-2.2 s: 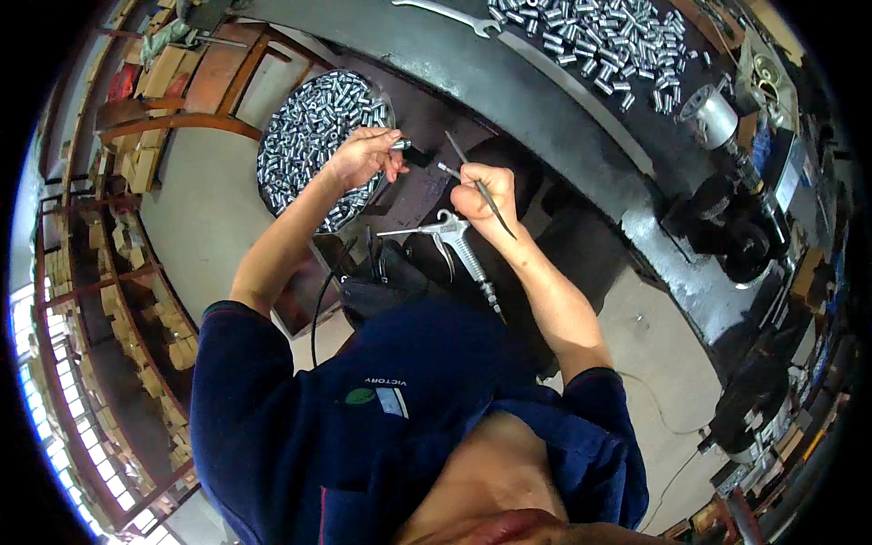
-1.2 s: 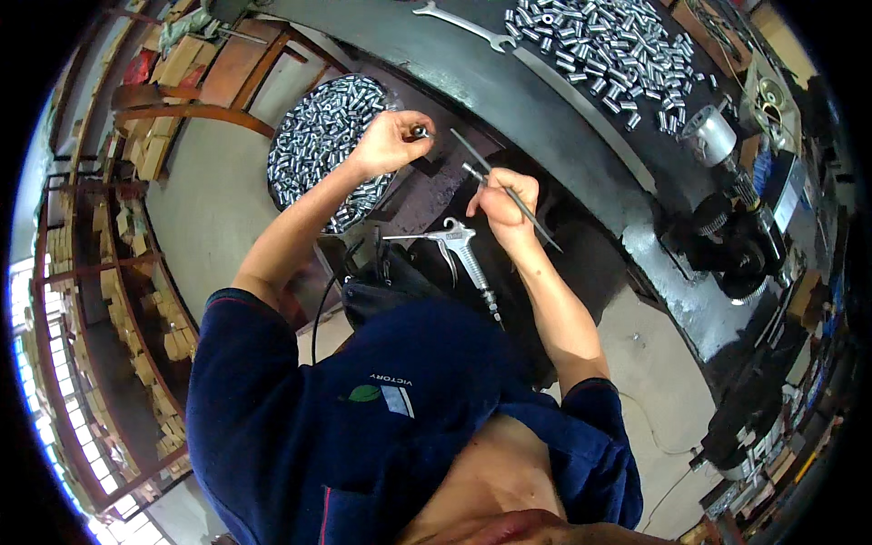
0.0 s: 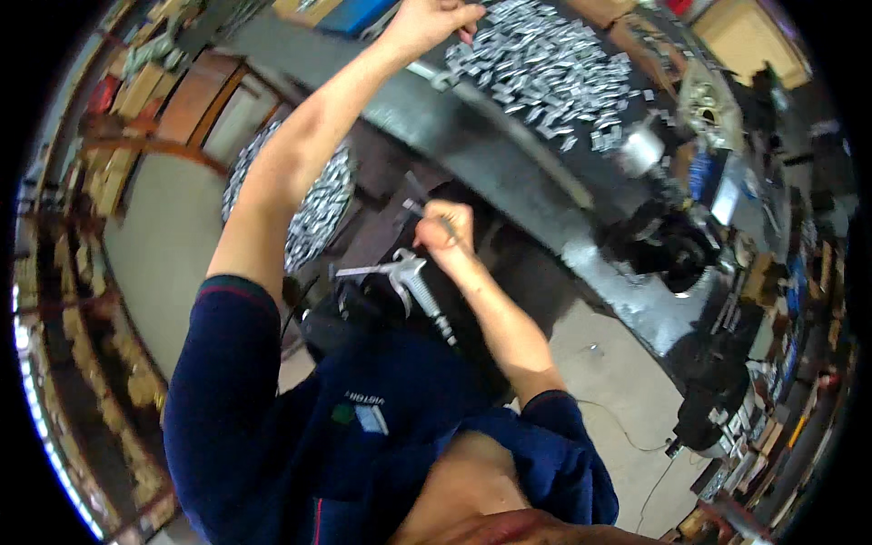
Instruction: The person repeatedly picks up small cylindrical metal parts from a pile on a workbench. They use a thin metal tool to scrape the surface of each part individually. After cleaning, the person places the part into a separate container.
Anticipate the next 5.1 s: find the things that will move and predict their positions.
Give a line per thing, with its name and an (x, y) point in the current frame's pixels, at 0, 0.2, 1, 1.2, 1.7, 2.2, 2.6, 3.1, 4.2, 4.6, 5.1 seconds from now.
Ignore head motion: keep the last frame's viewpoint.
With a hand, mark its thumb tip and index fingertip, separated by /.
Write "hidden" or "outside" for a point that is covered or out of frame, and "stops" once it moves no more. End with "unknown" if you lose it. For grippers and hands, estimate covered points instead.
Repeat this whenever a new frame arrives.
small cylindrical metal part: hidden hidden (335, 187) (355, 190) (392, 209) (399, 196) (406, 201) (367, 168) hidden hidden hidden
left hand: (474, 14)/(475, 5) (359, 99)/(363, 89) (338, 195)/(337, 184) (356, 198)/(358, 188) (389, 217)/(394, 200) (402, 211)/(407, 195) (411, 196)/(411, 204) (369, 173)/(374, 162) (453, 59)/(456, 45) (338, 184)/(337, 176) (353, 191)/(356, 181)

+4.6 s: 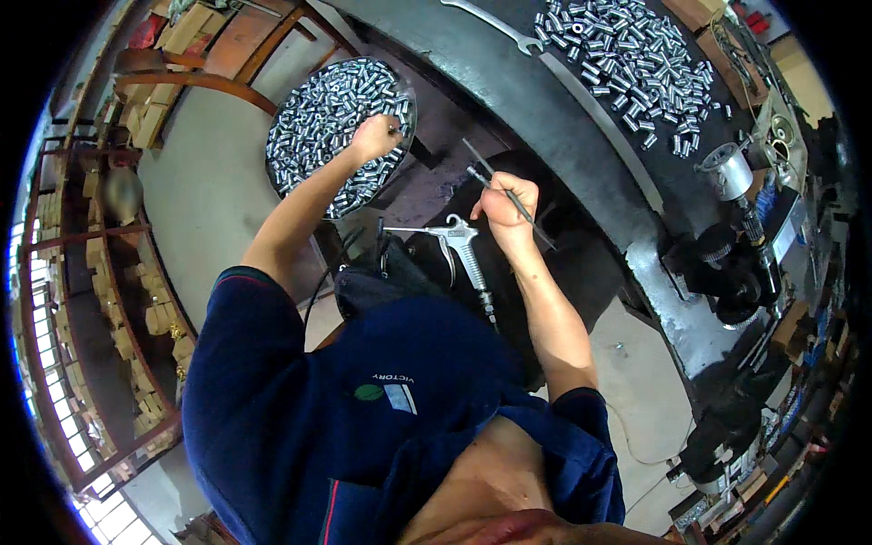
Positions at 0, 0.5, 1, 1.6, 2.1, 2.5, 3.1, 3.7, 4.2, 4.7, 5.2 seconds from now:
thin metal file: (510, 193) (502, 192) (503, 197) (521, 193) (512, 200) (525, 191) (510, 195) (502, 190) (509, 193) (505, 197) (534, 187)
short metal gauge pin: (480, 177) (476, 178) (476, 179) (489, 175) (469, 178) (493, 171) (481, 178) (477, 177) (481, 174) (481, 176) (502, 171)
small cylindrical metal part: hidden (414, 139) (460, 166) (436, 126) (457, 155) (461, 57) hidden hidden hidden hidden hidden
small cylindrical metal part: hidden hidden hidden hidden hidden hidden hidden (396, 126) (459, 156) (467, 163) (439, 115)
left hand: (396, 135)/(396, 127) (413, 145)/(417, 135) (462, 168)/(465, 167) (443, 143)/(448, 131) (455, 160)/(467, 146) (465, 65)/(470, 49) (421, 44)/(429, 32) (396, 131)/(394, 120) (451, 165)/(461, 154) (477, 162)/(467, 176) (445, 127)/(452, 115)
right hand: (486, 194)/(494, 208) (483, 197)/(494, 208) (480, 200)/(497, 206) (495, 194)/(507, 210) (478, 195)/(489, 209) (494, 190)/(506, 206) (487, 195)/(497, 209) (485, 195)/(493, 209) (485, 196)/(498, 204) (484, 194)/(497, 204) (511, 190)/(524, 207)

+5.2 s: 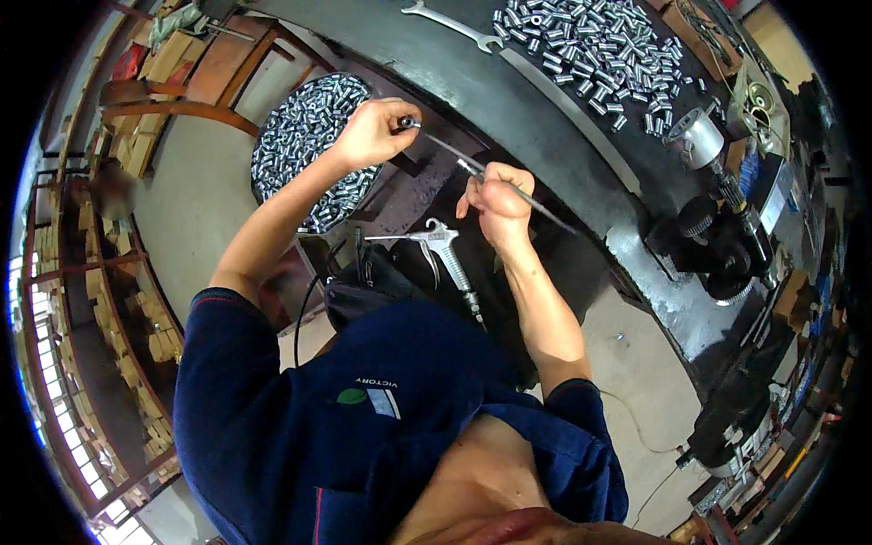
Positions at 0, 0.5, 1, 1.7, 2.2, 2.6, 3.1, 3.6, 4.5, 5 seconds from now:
thin metal file: (504, 183) (485, 199) (472, 194) (476, 194) (475, 196) (472, 196) (474, 197) (480, 195) (484, 202) (489, 192)
short metal gauge pin: (470, 170) (442, 176) (443, 181) (449, 183) (447, 184) (445, 183) (445, 180) (452, 177) (446, 191) (453, 185)
small cylindrical metal part: (407, 123) (439, 159) outside hidden hidden hidden hidden hidden hidden hidden
small cylindrical metal part: hidden hidden hidden hidden hidden (389, 147) (417, 162) (438, 165) (405, 139) (406, 144)
left hand: (415, 134)/(420, 121) (435, 163)/(446, 149) (505, 12)/outside (356, 150)/(358, 142) (361, 150)/(356, 144) (392, 136)/(391, 140) (416, 147)/(423, 162) (442, 167)/(446, 162) (406, 148)/(411, 134) (410, 156)/(416, 140)
right hand: (481, 188)/(496, 204) (452, 193)/(464, 206) (451, 200)/(466, 207) (455, 203)/(469, 209) (457, 202)/(467, 208) (454, 202)/(466, 210) (452, 200)/(466, 207) (454, 198)/(469, 204) (457, 211)/(473, 220) (463, 199)/(477, 215)

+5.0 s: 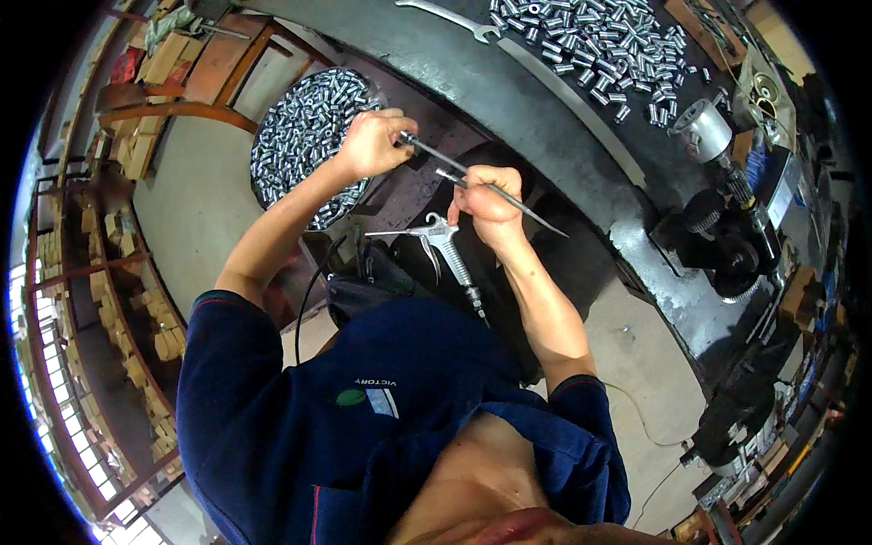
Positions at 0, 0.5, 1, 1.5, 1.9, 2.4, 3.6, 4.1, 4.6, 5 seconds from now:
small cylindrical metal part: (403, 138) (395, 95) hidden hidden hidden hidden hidden hidden hidden hidden
small cylindrical metal part: hidden hidden hidden hidden (374, 128) (428, 160) (405, 135) (410, 136) (539, 5) hidden
left hand: (407, 150)/(413, 133) (402, 101)/(408, 85) outside (365, 135)/(361, 139) (375, 133)/(371, 132) (422, 165)/(432, 156) (406, 144)/(414, 127) (410, 145)/(418, 130) (544, 15)/outside (434, 12)/(438, 1)

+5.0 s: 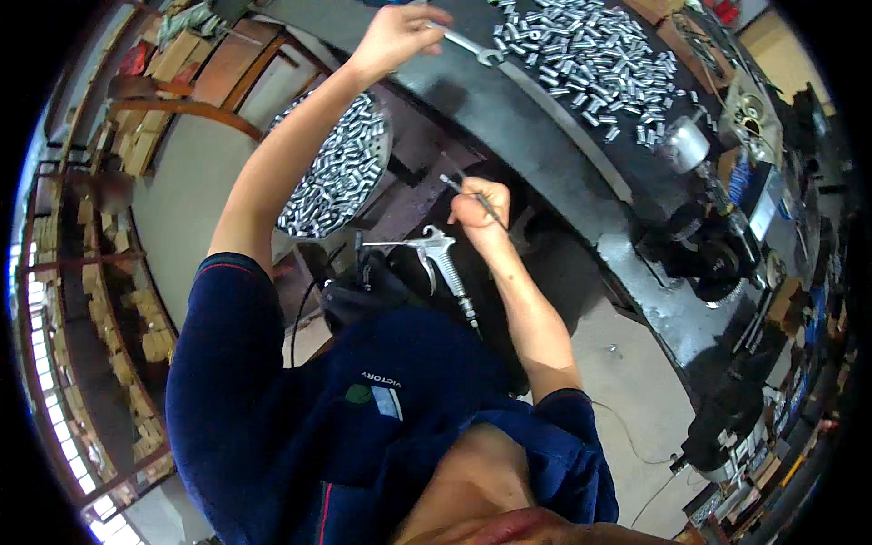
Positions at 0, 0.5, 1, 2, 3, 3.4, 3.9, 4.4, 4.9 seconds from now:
small cylindrical metal part: hidden hidden (373, 142) (438, 180) (427, 149) (403, 144) (429, 167) (462, 85) hidden
left hand: (441, 34)/(445, 23) (372, 155)/(360, 150) (378, 150)/(378, 142) (441, 166)/(442, 182) (430, 153)/(437, 148) (403, 148)/(408, 137) (424, 170)/(436, 156) (473, 94)/(473, 78) (514, 27)/(516, 20)
right hand: (458, 201)/(468, 213) (458, 202)/(468, 214) (453, 202)/(463, 214) (449, 204)/(472, 213) (473, 191)/(486, 205) (461, 207)/(479, 222) (446, 197)/(456, 211) (454, 204)/(462, 218) (460, 198)/(469, 214)

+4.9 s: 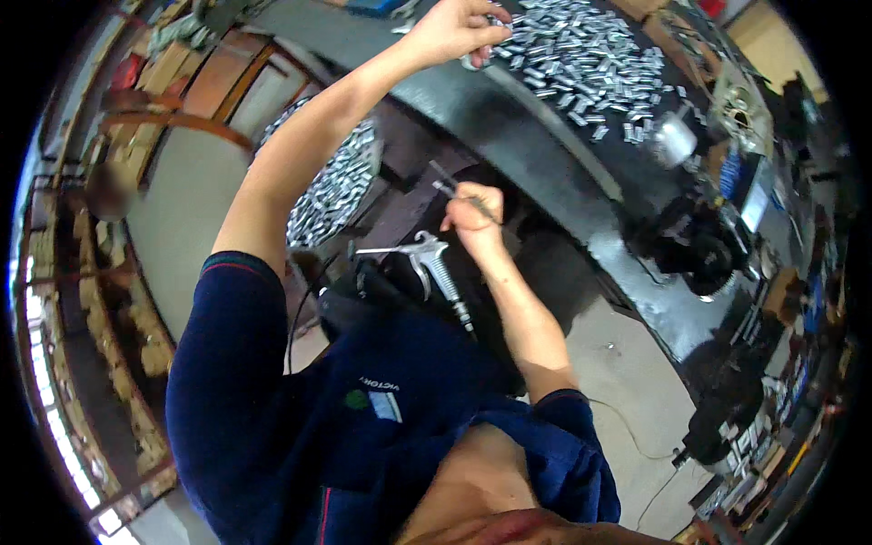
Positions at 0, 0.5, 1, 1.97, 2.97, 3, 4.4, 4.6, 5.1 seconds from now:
short metal gauge pin: (446, 191) (442, 195) (438, 196) (443, 193) (424, 193) (425, 192) (443, 195) stops
small cylindrical metal part: hidden hidden (354, 157) (426, 179) (422, 179) (420, 176) hidden hidden hidden
left hand: (499, 31)/(501, 24) (352, 168)/(353, 158) (358, 165)/(355, 161) (435, 183)/(438, 178) (415, 183)/(427, 168) (414, 180)/(425, 166) (347, 165)/(344, 167) (347, 170)/(345, 169) (351, 166)/(354, 164)
right hand: (451, 203)/(460, 218) (449, 207)/(463, 220) (444, 211)/(456, 223) (440, 202)/(448, 216) (434, 208)/(441, 220) (436, 207)/(443, 220) (451, 209)/(462, 222) stops

